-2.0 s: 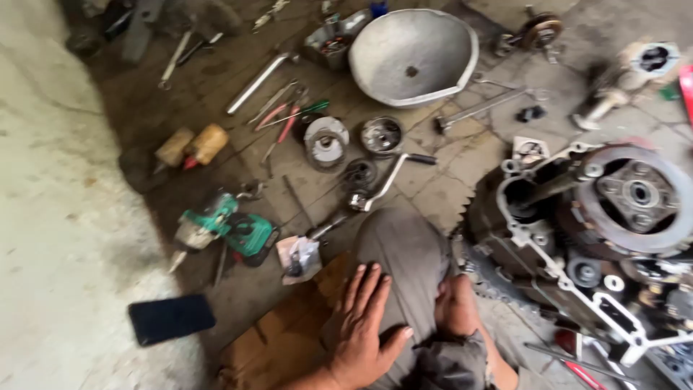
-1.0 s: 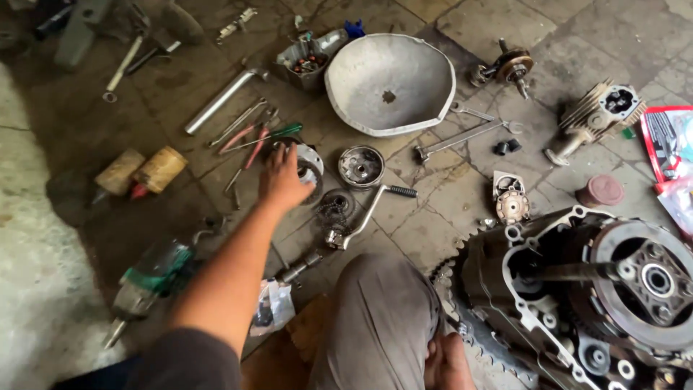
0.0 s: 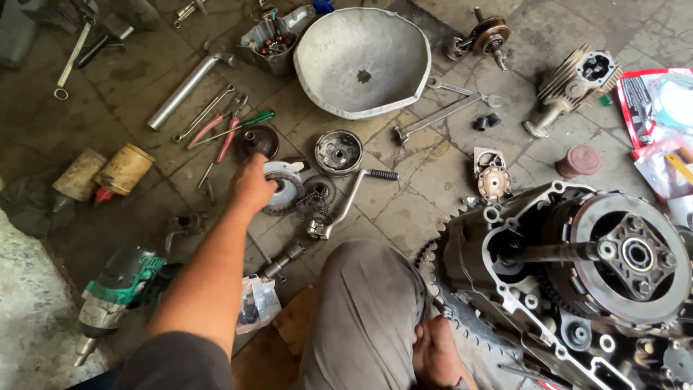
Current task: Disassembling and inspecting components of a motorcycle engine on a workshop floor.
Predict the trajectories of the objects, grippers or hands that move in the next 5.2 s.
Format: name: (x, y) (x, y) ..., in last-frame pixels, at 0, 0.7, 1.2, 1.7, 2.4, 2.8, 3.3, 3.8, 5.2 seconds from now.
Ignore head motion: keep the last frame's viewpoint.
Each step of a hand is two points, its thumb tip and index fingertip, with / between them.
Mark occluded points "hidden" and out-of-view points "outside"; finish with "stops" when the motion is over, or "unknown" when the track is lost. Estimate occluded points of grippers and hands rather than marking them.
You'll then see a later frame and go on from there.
silver toothed clutch hub: (280, 191) (306, 224) stops
small ribbed metal plate: (283, 168) (289, 189) stops
dark curved metal guard: hidden (282, 166) (282, 166) (273, 153) (442, 348) outside outside outside outside
left hand: (273, 183)/(264, 163) (300, 222)/(287, 214) (275, 175)/(259, 169) (264, 165)/(257, 167) (421, 367)/(400, 382) outside outside outside outside
right hand: (437, 318)/(424, 332) (437, 316)/(418, 330) (435, 316)/(418, 328) (432, 312)/(416, 328) outside outside outside outside outside

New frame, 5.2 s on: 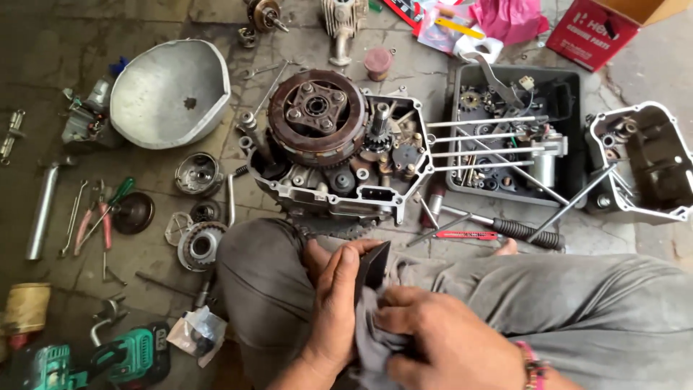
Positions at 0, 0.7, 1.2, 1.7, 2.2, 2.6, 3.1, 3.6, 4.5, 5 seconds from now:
dark curved metal guard: (371, 273) (359, 278) (346, 295) (382, 320) (369, 319) (300, 256) (344, 178) (342, 158) stops
grey cloth rag: (379, 338) (397, 293) (402, 296) (422, 334) (403, 324) (405, 315) (410, 308) stops
left hand: (339, 248)/(376, 247) (345, 250)/(369, 237) (328, 254)/(362, 243) (346, 274)/(374, 251) (344, 267)/(359, 256) (274, 253)/(269, 232) (310, 212)/(298, 183) (329, 194)/(307, 177) (322, 192)/(310, 177) (316, 196)/(306, 181)
right hand: (405, 369)/(387, 332) (410, 317)/(409, 265) (426, 327)/(401, 280) (413, 320)/(391, 284) (390, 338)/(376, 328) (428, 298)/(435, 272) (381, 203)/(379, 182) (375, 177)/(379, 151) (390, 182)/(382, 152) (386, 181)/(384, 159)

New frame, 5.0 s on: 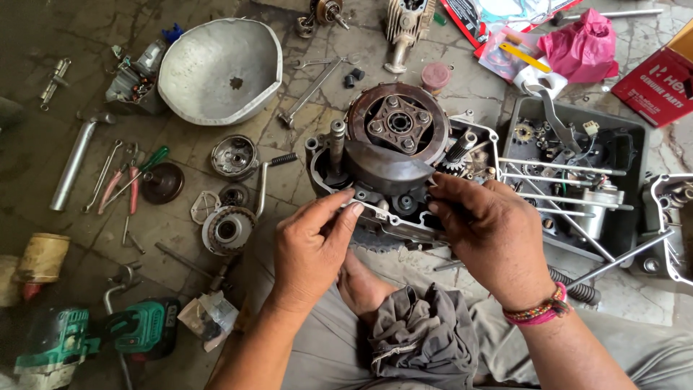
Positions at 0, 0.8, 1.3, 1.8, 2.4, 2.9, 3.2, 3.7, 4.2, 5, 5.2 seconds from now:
dark curved metal guard: (388, 169) (379, 168) (366, 167) (354, 170) (348, 168) (338, 167) (328, 167) (294, 165) (290, 173) stops
engine side cover holding bolts: (671, 227) (671, 227) (671, 227) outside (672, 282) stops
left hand: (357, 208)/(349, 190) (352, 193)/(346, 184) (345, 193)/(340, 186) (338, 197)/(332, 189) (332, 196)/(323, 187) (326, 195)/(318, 189) (315, 196)/(308, 193) (281, 196)/(274, 197) (278, 198)/(274, 199) (275, 201)/(269, 204) (276, 200)/(269, 204)
right hand: (434, 207)/(438, 184) (430, 203)/(436, 182) outside (624, 281)/(633, 280) outside outside outside outside (641, 257)/(641, 248) outside outside

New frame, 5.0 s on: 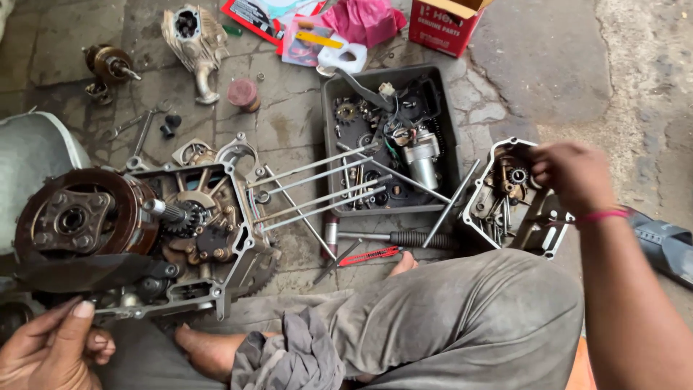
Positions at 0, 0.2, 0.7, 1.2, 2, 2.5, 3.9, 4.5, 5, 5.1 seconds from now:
dark curved metal guard: (89, 272) (85, 276) (83, 276) (90, 271) hidden hidden hidden hidden hidden (103, 258)
small steel bolt: hidden hidden hidden hidden hidden hidden hidden hidden (527, 187) (530, 211)
left hand: (83, 309)/(82, 313) (76, 311)/(75, 316) (75, 310)/(73, 315) (80, 304)/(80, 307) (405, 269)/(402, 277) (390, 267)/(396, 284) (393, 275)/(402, 291) (396, 278)/(403, 293) (363, 252)/(372, 261) (231, 268)/(235, 269)
right hand: (537, 153)/(533, 154) (559, 145)/(547, 146) (533, 185)/(538, 169) (528, 182)/(538, 166) (515, 233)/(514, 222) (531, 189)/(532, 185) (510, 220)/(519, 215) (516, 217)/(518, 217) (533, 206)/(536, 199) (525, 224)/(532, 216)

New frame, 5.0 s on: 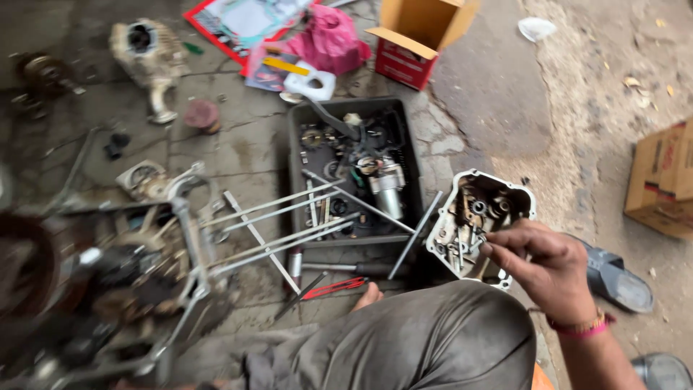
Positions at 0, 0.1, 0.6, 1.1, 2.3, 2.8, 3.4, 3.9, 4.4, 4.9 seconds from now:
dark curved metal guard: hidden (24, 311) (37, 345) stops
small steel bolt: (483, 234) (485, 261) outside hidden hidden outside outside outside outside outside
small steel bolt: hidden hidden hidden hidden (262, 367) (84, 351) (88, 344) (89, 348) (88, 358) (107, 344)
left hand: (327, 286)/(336, 295) (182, 313)/(187, 312) outside outside outside outside outside outside outside outside
right hand: (488, 253)/(491, 246) (482, 273)/(488, 265) outside (354, 312)/(351, 314) (274, 376)/(268, 351) (108, 367)/(104, 356) (109, 365)/(98, 357) (116, 366)/(94, 361) (111, 372)/(89, 366) (105, 374)/(129, 342)

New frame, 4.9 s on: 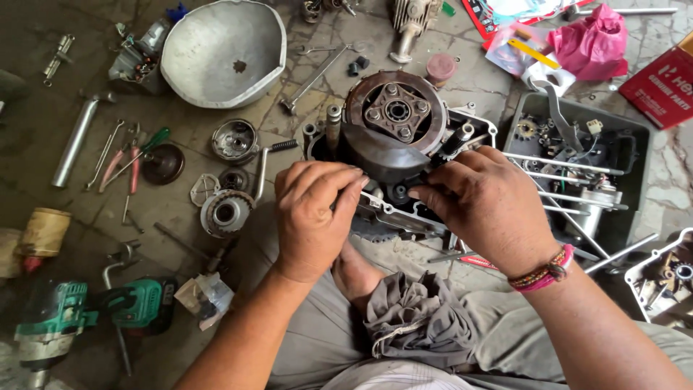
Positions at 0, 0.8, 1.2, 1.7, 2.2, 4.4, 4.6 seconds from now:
long T-handle socket wrench: (579, 231) (579, 231) (579, 231) (579, 231) (579, 231) (382, 58) (375, 67)
left hand: (361, 182)/(355, 174) (358, 182)/(356, 174) (361, 180)/(355, 174) (361, 180)/(355, 173) (360, 176)/(354, 169) (351, 186)/(342, 168) (346, 187)/(338, 168)
right hand: (414, 199)/(436, 186) (422, 198)/(433, 182) (420, 196)/(432, 182) (415, 194)/(437, 183) (637, 237)/(609, 235) outside (395, 24)/outside

